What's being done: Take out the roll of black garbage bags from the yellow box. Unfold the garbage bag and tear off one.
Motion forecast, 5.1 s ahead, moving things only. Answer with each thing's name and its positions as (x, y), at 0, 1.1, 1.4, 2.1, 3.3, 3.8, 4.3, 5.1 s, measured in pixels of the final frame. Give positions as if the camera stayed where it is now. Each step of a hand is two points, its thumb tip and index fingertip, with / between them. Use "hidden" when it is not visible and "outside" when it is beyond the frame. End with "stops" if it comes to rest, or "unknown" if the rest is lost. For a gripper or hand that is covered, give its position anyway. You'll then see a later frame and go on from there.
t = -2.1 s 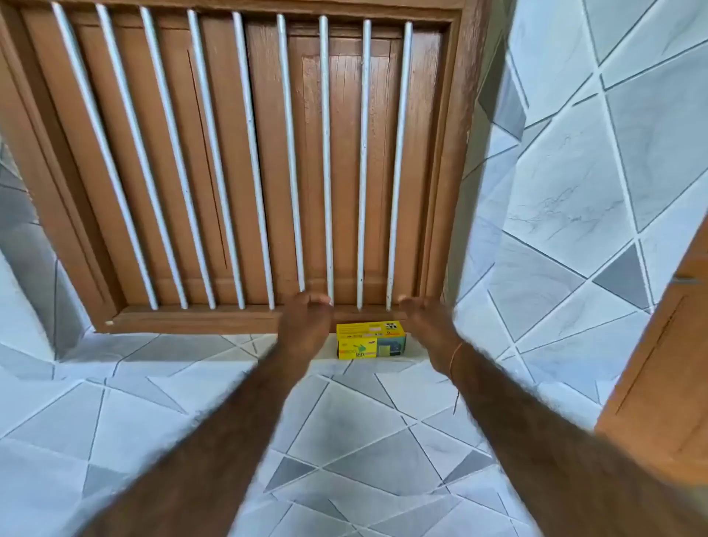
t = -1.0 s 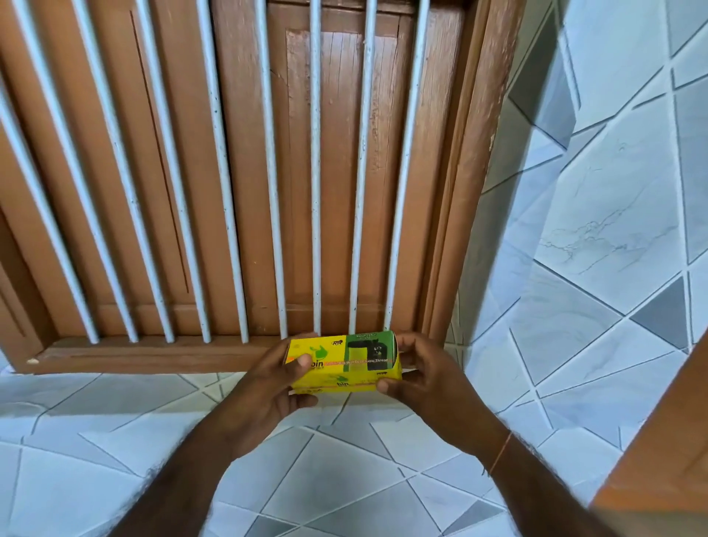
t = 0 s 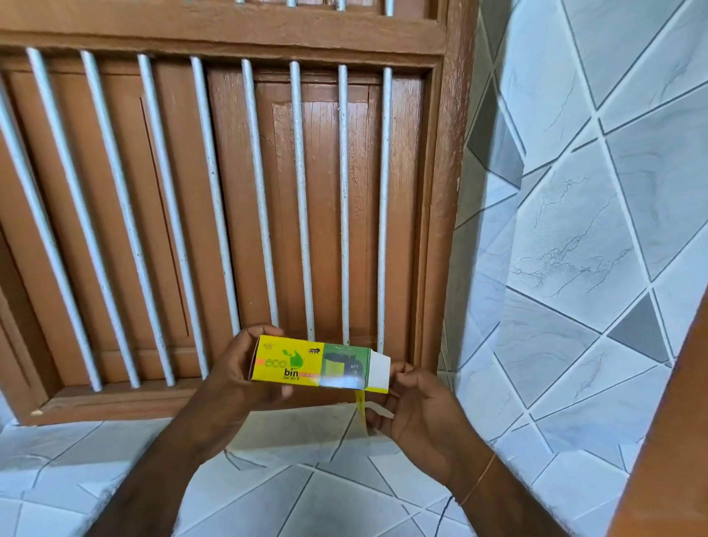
yellow garbage bag box: (314, 364) (297, 354) (298, 419) (295, 409) (292, 422) stops
roll of black garbage bags: hidden (392, 409) (430, 406) (395, 428) (442, 515) outside outside outside
single black garbage bag: hidden hidden hidden hidden hidden (410, 531) (249, 517) outside
left hand: (295, 397)/(286, 339) (278, 383)/(276, 325) (279, 444)/(268, 406) (277, 428)/(264, 406) (429, 497)/(438, 497) (365, 465)/(380, 487) (107, 405)/(120, 399) (339, 512)/(325, 449)
right hand: (389, 381)/(380, 378) (401, 408)/(391, 409) (445, 404)/(437, 402) (411, 422)/(417, 416) (444, 487)/(417, 463) (450, 518)/(429, 517) outside (398, 531)/(384, 485)

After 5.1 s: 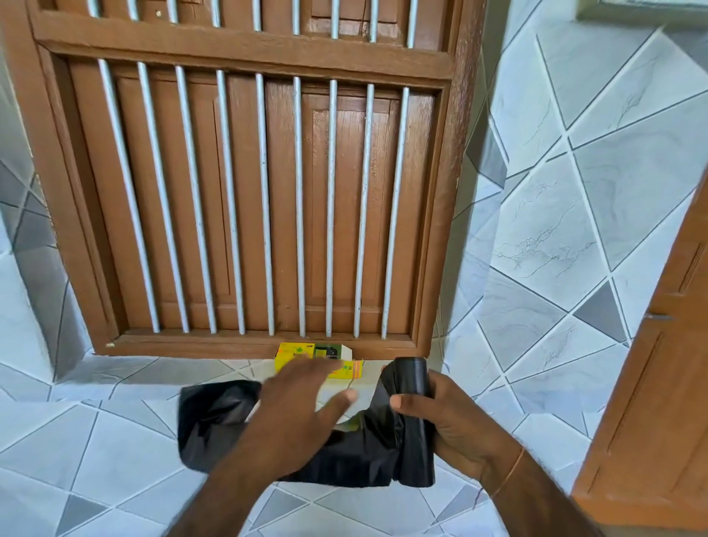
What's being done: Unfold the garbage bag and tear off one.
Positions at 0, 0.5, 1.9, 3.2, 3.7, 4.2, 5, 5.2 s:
roll of black garbage bags: (414, 422) (428, 421) (428, 423) (425, 416) (420, 405) (415, 398) (446, 382) (461, 374)
single black garbage bag: (315, 454) (334, 445) (290, 465) (317, 489) (341, 497) (326, 484) (309, 425) (319, 403)
left hand: (352, 388)/(342, 361) (350, 385)/(342, 393) (296, 369)/(295, 351) (375, 360)/(378, 372) (374, 346)/(381, 354) (352, 337)/(361, 346) (332, 360)/(337, 366) (321, 352)/(327, 353)
right hand: (389, 402)/(382, 381) (419, 394)/(399, 384) (393, 388)/(395, 368) (394, 368)/(404, 356) (397, 354)/(408, 345) (404, 349)/(418, 342) (435, 327)/(443, 324) (460, 319)/(463, 316)

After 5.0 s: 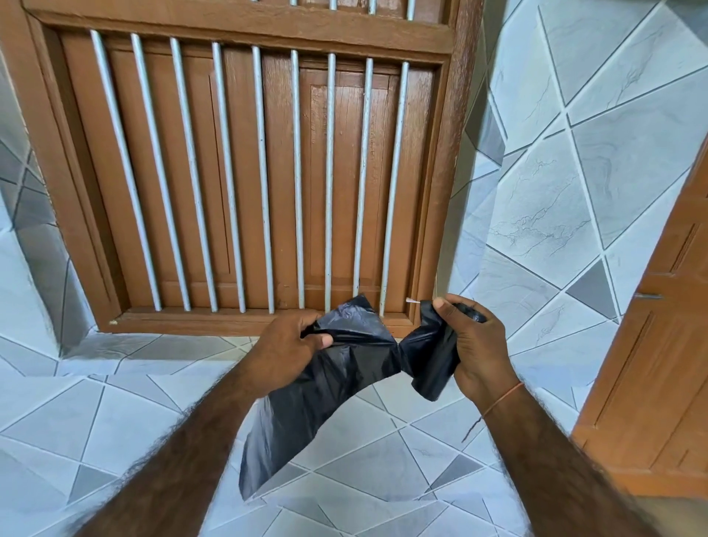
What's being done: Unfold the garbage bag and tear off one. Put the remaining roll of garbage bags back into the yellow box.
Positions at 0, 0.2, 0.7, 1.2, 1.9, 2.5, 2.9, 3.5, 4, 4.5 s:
yellow garbage bag box: (297, 332) (297, 332) (297, 332) (297, 332) (297, 332) (355, 254) (381, 260) (295, 240) (231, 250) (261, 251)
roll of black garbage bags: (440, 353) (455, 345) (469, 356) (426, 351) (406, 366) (403, 335) (392, 317) (348, 294) (326, 312) (353, 290)
single black garbage bag: (310, 393) (319, 373) (301, 358) (309, 397) (274, 425) (286, 389) (296, 390) (279, 374) (265, 375) (275, 377)
left hand: (331, 333)/(336, 338) (320, 326)/(326, 327) (277, 295)/(281, 285) (290, 335)/(283, 272) (262, 354)/(289, 336) (324, 320)/(321, 311) (327, 335)/(335, 314) (311, 332)/(306, 300) (291, 338)/(299, 289) (293, 345)/(306, 303)
right hand: (431, 301)/(439, 299) (455, 292)/(458, 291) (480, 298)/(485, 308) (432, 333)/(437, 320) (412, 341)/(417, 352) (418, 323)/(421, 320) (399, 308)/(407, 306) (351, 303)/(362, 287) (330, 325)/(336, 300) (373, 289)/(381, 282)

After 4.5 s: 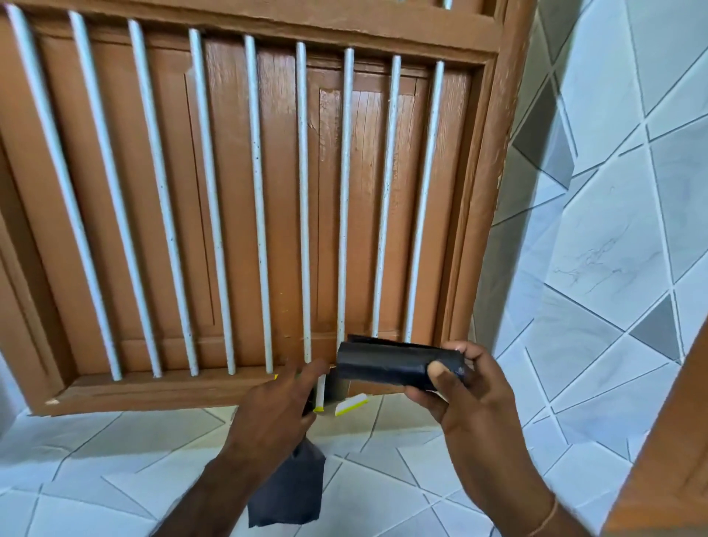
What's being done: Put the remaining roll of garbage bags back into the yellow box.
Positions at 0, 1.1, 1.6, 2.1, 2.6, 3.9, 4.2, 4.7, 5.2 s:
yellow garbage bag box: (317, 393) (341, 398) (347, 389) (358, 383) (359, 388) (363, 395) (363, 395) stops
roll of black garbage bags: (400, 364) (385, 400) (374, 385) hidden hidden hidden hidden hidden hidden
single black garbage bag: (290, 487) (317, 492) (317, 490) (326, 488) (333, 493) stops
left hand: (309, 431)/(324, 372) (358, 422)/(366, 371) (366, 412)/(353, 362) (376, 411)/(364, 359) (382, 419)/(372, 364) (378, 423)/(374, 360) (376, 422)/(371, 357) (375, 421)/(376, 357) (381, 420)/(383, 357)
right hand: (431, 365)/(439, 351) (381, 415)/(380, 383) (374, 418)/(386, 378) (394, 392)/(382, 374) (387, 392)/(376, 388) (393, 386)/(391, 386) (391, 382)/(393, 394) (392, 385)/(398, 394) (396, 387)/(400, 391)

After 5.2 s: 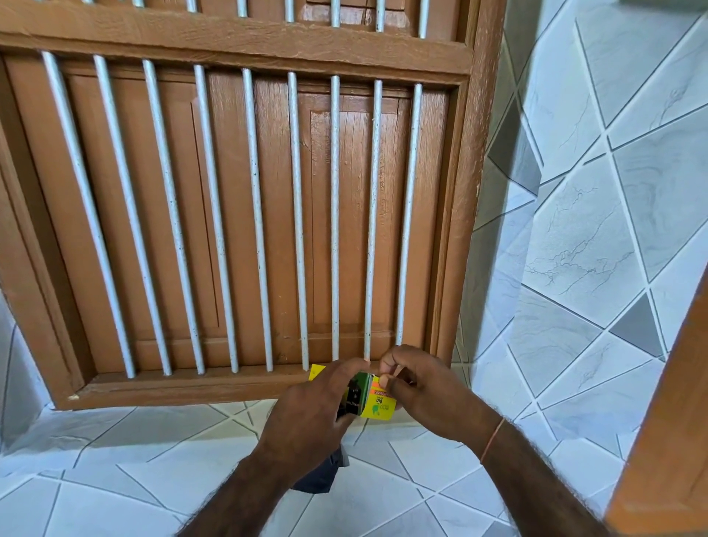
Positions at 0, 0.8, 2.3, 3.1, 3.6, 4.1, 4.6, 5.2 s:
yellow garbage bag box: (360, 394) (365, 388) (362, 377) (368, 376) (370, 376) (371, 384) (370, 376) (370, 399)
single black garbage bag: (322, 474) (318, 470) (334, 461) (335, 461) (336, 460) (335, 462) (311, 441) (291, 437)
left hand: (365, 408)/(367, 351) (368, 404)/(373, 346) (365, 410)/(358, 354) (368, 396)/(365, 346) (369, 427)/(368, 358) (374, 400)/(364, 344) (338, 374)/(322, 318) (294, 367)/(274, 328)
right hand: (378, 378)/(381, 380) (374, 366)/(380, 372) (376, 361)/(372, 362) (386, 357)/(379, 356) (386, 357)/(378, 348) (385, 363)/(375, 365) (396, 365)/(393, 374) (397, 383)/(404, 398)

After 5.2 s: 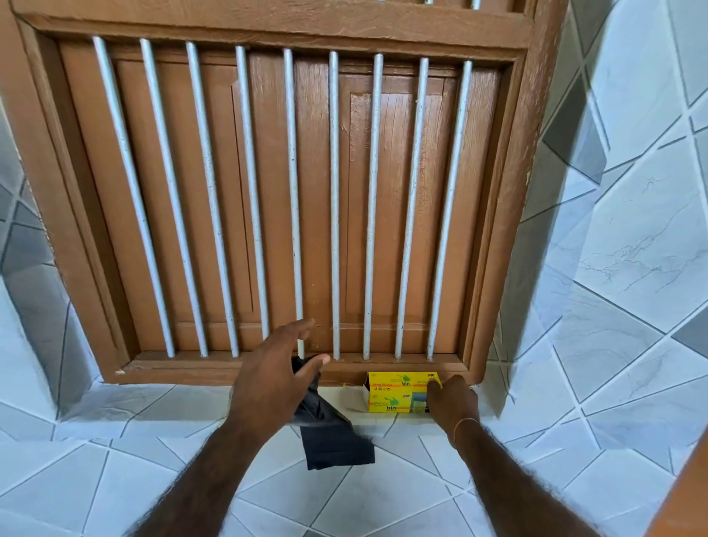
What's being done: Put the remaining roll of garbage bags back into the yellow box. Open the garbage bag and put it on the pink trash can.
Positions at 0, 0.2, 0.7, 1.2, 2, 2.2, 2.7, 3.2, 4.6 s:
single black garbage bag: (326, 426) (323, 432) (342, 454) (364, 447) (363, 440) (362, 439) (365, 440) (357, 418) outside
left hand: (330, 357)/(310, 317) (327, 365)/(315, 333) (347, 405)/(337, 389) (369, 388)/(371, 377) (365, 384)/(372, 376) (365, 385)/(373, 376) (370, 388)/(376, 378) (375, 351)/(378, 345) outside
right hand: (429, 378)/(436, 393) (431, 380)/(440, 392) (430, 380)/(436, 390) (428, 380)/(429, 386) (429, 380)/(432, 384) (427, 379)/(431, 385) (428, 381)/(429, 390) (415, 379)/(424, 369) outside

